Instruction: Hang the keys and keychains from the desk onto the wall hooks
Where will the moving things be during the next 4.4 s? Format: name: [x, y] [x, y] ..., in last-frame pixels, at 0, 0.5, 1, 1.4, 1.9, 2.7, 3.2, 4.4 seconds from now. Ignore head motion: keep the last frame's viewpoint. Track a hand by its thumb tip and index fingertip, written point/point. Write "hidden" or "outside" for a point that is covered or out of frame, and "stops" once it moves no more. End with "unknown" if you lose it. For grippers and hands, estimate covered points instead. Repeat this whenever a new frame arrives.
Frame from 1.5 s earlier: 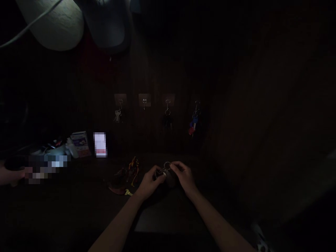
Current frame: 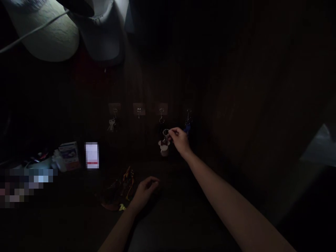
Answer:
white animal-head keychain with gray fob: [164, 146] [162, 131] stops
key on red and orange beaded cord: [128, 174] [128, 174] [128, 174] [128, 174] [128, 174] [128, 174] hidden [149, 169]
left hand: [159, 182]/[160, 183] [159, 182]/[160, 183] [159, 182]/[160, 183] [159, 182]/[160, 183] [159, 182]/[160, 183] [154, 192]/[159, 191] [129, 173]/[136, 170] [145, 166]/[148, 167]
right hand: [169, 130]/[169, 132] [165, 117]/[165, 118] [167, 125]/[165, 123] [171, 148]/[169, 147] [175, 169]/[173, 168] [175, 176]/[172, 177] [174, 176]/[171, 177] [159, 185]/[153, 183]

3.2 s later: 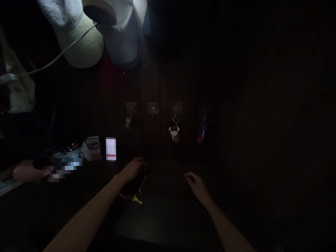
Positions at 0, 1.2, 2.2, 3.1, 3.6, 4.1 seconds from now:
key on red and orange beaded cord: hidden [161, 167] [149, 170] [154, 160] [153, 118] [146, 117]
left hand: [142, 168]/[149, 167] [157, 164]/[160, 164] [146, 169]/[147, 169] [158, 162]/[155, 159] [160, 122]/[156, 118] [150, 112]/[145, 111]
right hand: [187, 177]/[183, 178] [171, 183]/[165, 180] [177, 180]/[175, 174] [176, 180]/[176, 178] [185, 179]/[181, 180] [184, 179]/[181, 182]

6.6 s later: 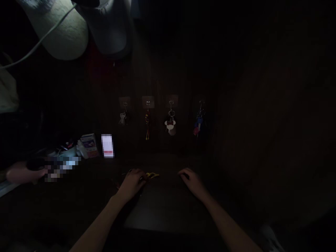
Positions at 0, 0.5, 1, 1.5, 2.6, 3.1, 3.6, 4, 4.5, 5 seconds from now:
silver key with short red loop: hidden [154, 179] [166, 173] [167, 174] [148, 138] [148, 115] [148, 118] stops
left hand: [146, 183]/[148, 181] [150, 164]/[149, 166] [157, 168]/[160, 166] [157, 171]/[159, 170] [148, 133]/[148, 134] [152, 110]/[150, 110] [150, 110]/[149, 112] [148, 120]/[145, 116] [145, 151]/[144, 145] [147, 171]/[150, 169]
right hand: [181, 174]/[177, 176] [181, 173]/[177, 174] [170, 178]/[170, 178] [174, 178]/[173, 177] [189, 172]/[185, 172] [191, 173]/[187, 174] [191, 174]/[187, 176] stops

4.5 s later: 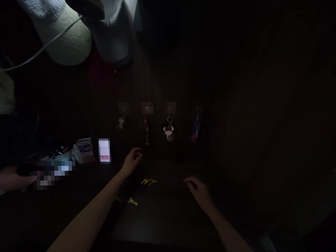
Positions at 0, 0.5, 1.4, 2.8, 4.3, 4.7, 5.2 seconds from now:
key with yellow cord loop: [149, 182] [149, 182] [154, 175] [155, 182] [156, 171] [147, 140] [145, 124]
left hand: [143, 156]/[142, 150] [144, 178]/[147, 176] [154, 175]/[153, 176] [153, 178]/[155, 178] [151, 161]/[151, 162] [148, 135]/[148, 135] [143, 118]/[145, 116]
right hand: [187, 182]/[184, 183] [187, 183]/[183, 184] [187, 183]/[183, 183] [162, 186]/[164, 195] [166, 183]/[166, 183] [173, 185]/[171, 183] [178, 188]/[174, 190]

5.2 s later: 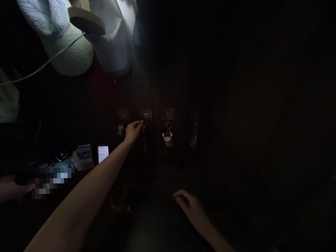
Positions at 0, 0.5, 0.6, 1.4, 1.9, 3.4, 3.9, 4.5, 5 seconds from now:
key with black fob: hidden hidden hidden hidden hidden hidden hidden [131, 174] [153, 177]
left hand: [142, 125]/[144, 122] [146, 124]/[146, 123] [146, 125]/[145, 124] [139, 156]/[138, 154] [126, 179]/[128, 177] [126, 188]/[129, 187] [121, 181]/[124, 182] [133, 168]/[132, 171] [152, 177]/[152, 178]
right hand: [177, 197]/[174, 199] [180, 199]/[177, 201] [181, 199]/[177, 201] [173, 196]/[171, 198] [169, 193]/[166, 195] [173, 194]/[169, 195] [173, 194]/[169, 194] [172, 193]/[169, 194] [169, 184]/[165, 184]

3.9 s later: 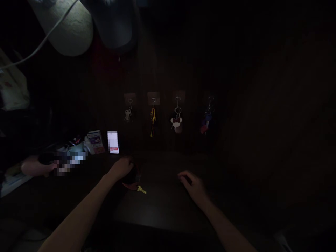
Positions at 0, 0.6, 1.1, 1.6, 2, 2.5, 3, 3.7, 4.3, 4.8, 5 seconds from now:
key with black fob: hidden [140, 157] [162, 161] [170, 165] [166, 156] [150, 112] [152, 109] [153, 109] [153, 112] [153, 115] [153, 115]
left hand: [131, 164]/[134, 165] [142, 152]/[141, 155] [162, 161]/[161, 161] [170, 169]/[171, 164] [166, 157]/[165, 154] [150, 112]/[148, 111] [152, 110]/[151, 108] [152, 111]/[152, 108] [154, 115]/[153, 111] [150, 124]/[150, 119] [147, 132]/[148, 127]
right hand: [182, 177]/[178, 177] [181, 176]/[178, 177] [179, 168]/[175, 168] [173, 164]/[172, 163] [177, 161]/[174, 161] [184, 168]/[181, 169] stops

